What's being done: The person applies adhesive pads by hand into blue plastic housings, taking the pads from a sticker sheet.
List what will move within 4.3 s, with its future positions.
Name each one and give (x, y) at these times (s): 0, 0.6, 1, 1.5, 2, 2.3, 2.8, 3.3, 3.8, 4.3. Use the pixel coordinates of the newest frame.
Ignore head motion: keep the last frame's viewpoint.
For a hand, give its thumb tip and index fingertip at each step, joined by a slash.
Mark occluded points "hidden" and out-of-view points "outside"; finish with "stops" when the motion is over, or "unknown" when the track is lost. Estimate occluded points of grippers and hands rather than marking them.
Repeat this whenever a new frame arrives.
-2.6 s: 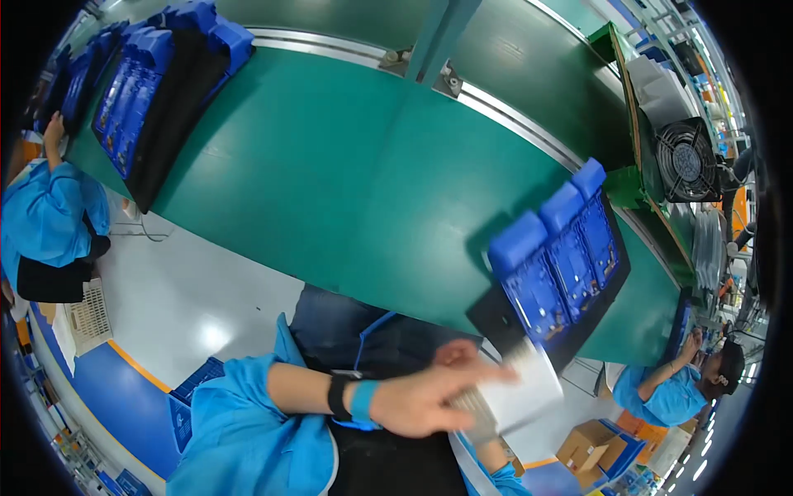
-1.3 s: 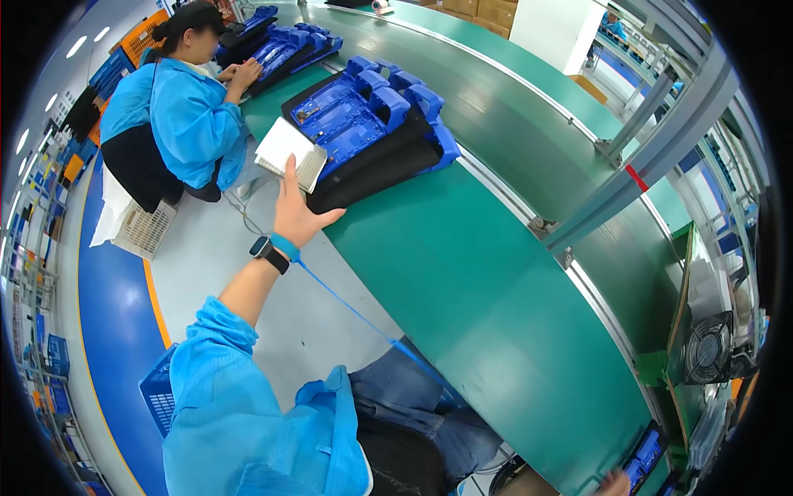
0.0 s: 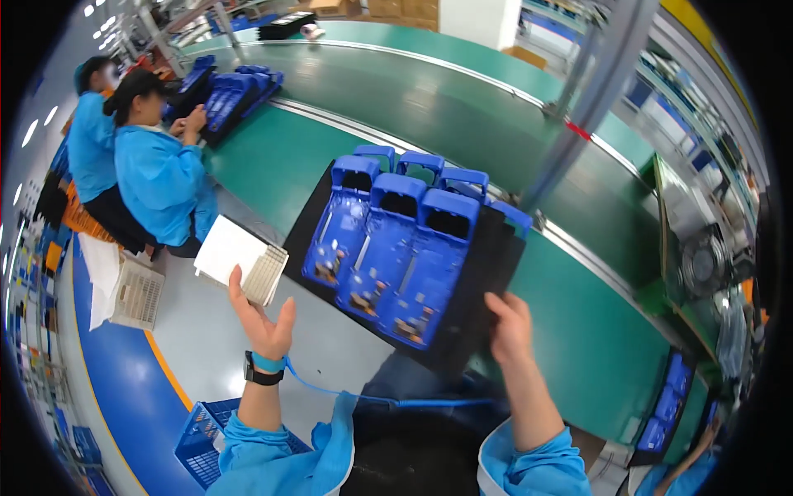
white sticker sheets with grey pads: (242, 259) (359, 241) (360, 233) (352, 213) (345, 196) (330, 198) (388, 264) (398, 268) (360, 213) (362, 224)
black tray with three close-set blue housings: (390, 258) (378, 247) (398, 263) (394, 254) (404, 252) (398, 249) (387, 239) stops
black tray with three spaced blue housings: (465, 229) (398, 190) (421, 186) (421, 186) (421, 186) (421, 186) (421, 186) (421, 186) hidden hidden
left hand: (292, 303)/(237, 268) (331, 318)/(351, 248) (338, 306)/(356, 243) (339, 292)/(345, 216) (332, 267)/(338, 196) (326, 255)/(328, 201) (363, 299)/(381, 269) (371, 301)/(389, 274) (357, 253)/(351, 208) (360, 252)/(351, 202)
right hand: (491, 291)/(485, 285) (497, 343)/(525, 337) (395, 352)/(453, 328) (417, 349)/(483, 338) (423, 352)/(496, 339) (452, 347)/(501, 333) (396, 300)/(395, 292) (386, 304)/(388, 293) (436, 325)/(434, 319) (436, 328)/(432, 318)

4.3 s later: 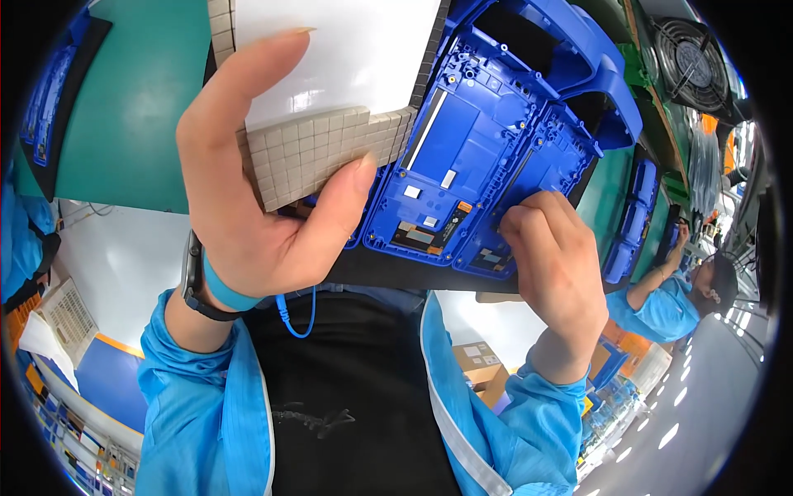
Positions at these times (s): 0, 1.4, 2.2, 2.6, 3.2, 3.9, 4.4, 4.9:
white sticker sheets with grey pads: (332, 87) (334, 103) (335, 111) (339, 114) (474, 171) (296, 87) (301, 92) (304, 96)
left hand: (344, 163)/(277, 32) (354, 182)/(307, 38) (345, 165)/(273, 28) (357, 182)/(309, 18) (415, 271)/(461, 194) (321, 173)/(230, 31) (330, 182)/(233, 44) (328, 184)/(235, 44)
right hand: (515, 233)/(516, 226) (511, 233)/(518, 227) (514, 258)/(517, 247) (519, 251)/(526, 244) (455, 245)/(469, 241) (480, 210)/(477, 210) (459, 194)/(459, 190) (461, 197)/(457, 189)

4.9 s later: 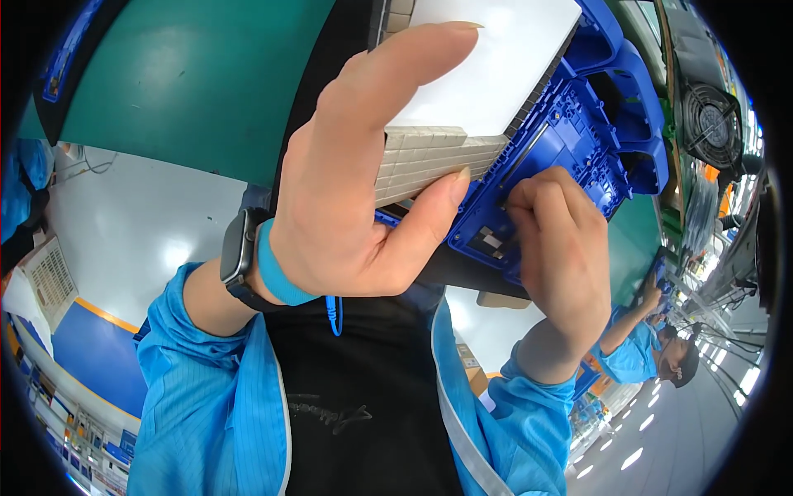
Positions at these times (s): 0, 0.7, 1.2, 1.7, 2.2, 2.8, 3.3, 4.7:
white sticker sheets with grey pads: (471, 93) (483, 96) (477, 93) (470, 93) (531, 131) (498, 139) (274, 44) (299, 55)
left hand: (438, 177)/(455, 19) (445, 177)/(472, 28) (434, 184)/(458, 38) (431, 192)/(454, 47) (444, 234)/(518, 137) (422, 253)/(484, 120) (302, 145)/(246, 12) (309, 151)/(265, 22)
right hand: (520, 208)/(524, 202) (525, 208)/(529, 204) (527, 234)/(531, 226) (520, 232)/(524, 225) (507, 227)/(536, 220) (468, 234)/(486, 229) (467, 165)/(463, 164) (484, 170)/(485, 162)

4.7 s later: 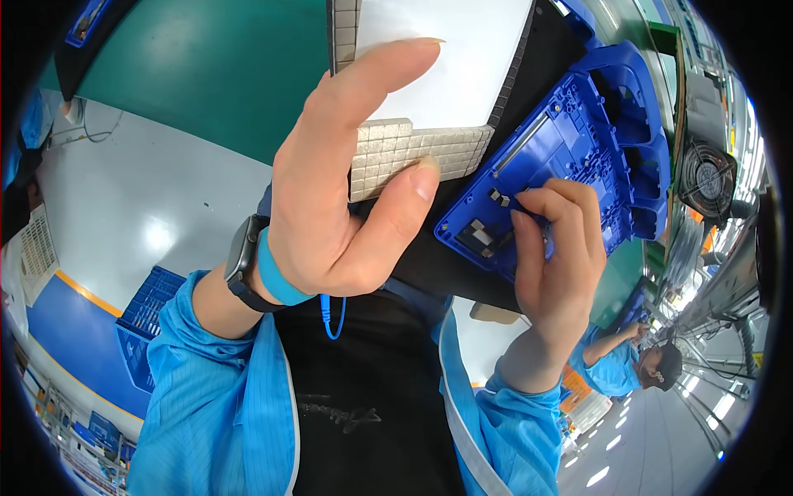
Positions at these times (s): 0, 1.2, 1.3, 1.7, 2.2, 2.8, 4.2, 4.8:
white sticker sheets with grey pads: (428, 87) (428, 93) (429, 93) (417, 79) (488, 118) (596, 312) (598, 243) (589, 209)
black tray with three close-set blue housings: (558, 174) (558, 174) (558, 174) (558, 174) (570, 212) (570, 264) (631, 267) (631, 267)
left hand: (403, 175)/(412, 45) (409, 175)/(418, 46) (408, 175)/(417, 48) (406, 177)/(417, 36) (403, 274)/(438, 54) (568, 335)/(599, 306) (544, 289)/(598, 248) (540, 260)/(595, 193)
right hand: (524, 209)/(531, 205) (512, 229)/(513, 224) (512, 228)/(513, 223) (551, 232)/(577, 223) (590, 288)/(594, 270) (601, 290)/(603, 286) (558, 278)/(580, 280) (560, 278)/(576, 287)

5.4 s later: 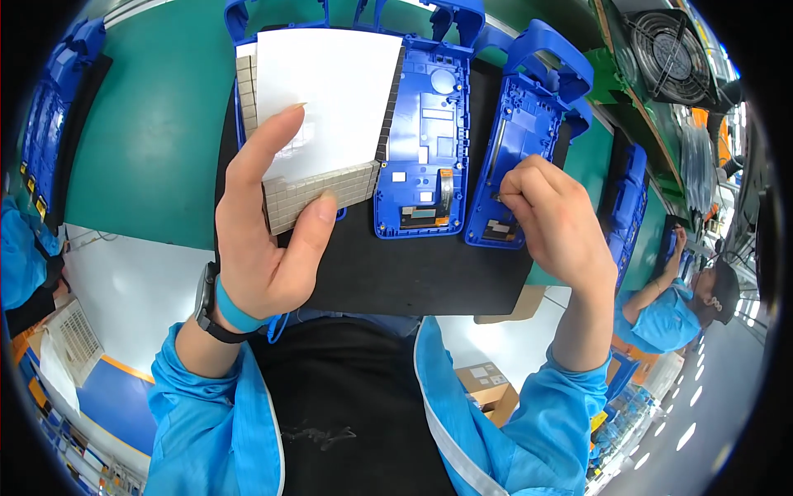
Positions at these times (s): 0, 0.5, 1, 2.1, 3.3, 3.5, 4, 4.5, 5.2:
white sticker sheets with grey pads: (320, 124) (321, 125) (323, 125) (320, 133) (336, 124) (340, 107) (361, 105) (190, 87) (220, 89)
right hand: (512, 196)/(516, 195) (515, 198)/(516, 194) (514, 197)/(514, 192) (530, 223)/(532, 219) (404, 206)/(404, 188) (325, 200)/(316, 187) (347, 202)/(329, 196) (447, 178)/(443, 175) (433, 173)/(430, 168)

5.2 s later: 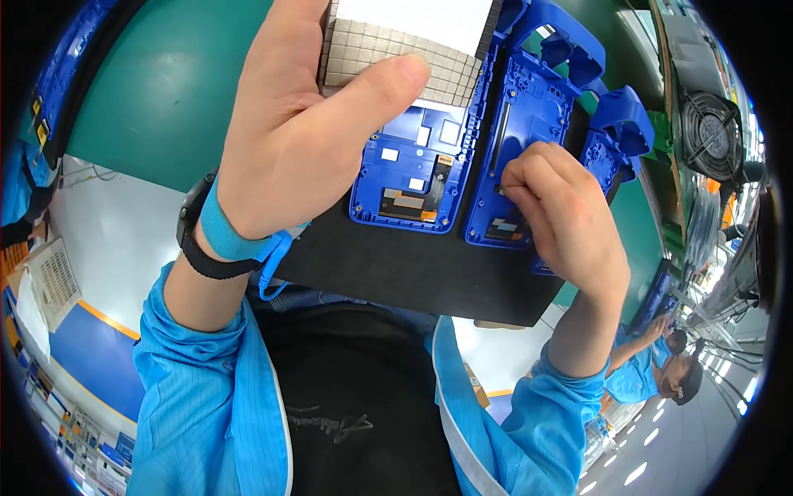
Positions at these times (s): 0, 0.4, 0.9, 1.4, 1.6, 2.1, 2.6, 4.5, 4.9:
white sticker sheets with grey pads: (388, 32) (408, 45) (357, 73) (370, 101) (370, 103) (388, 109) (413, 112) hidden hidden
right hand: (518, 189)/(521, 185) (516, 189)/(517, 183) (538, 208)/(542, 207) (529, 212)/(531, 207) (529, 212)/(532, 206) (532, 213)/(533, 203) (477, 202)/(485, 188) (463, 178)/(461, 168) (437, 150)/(439, 146)

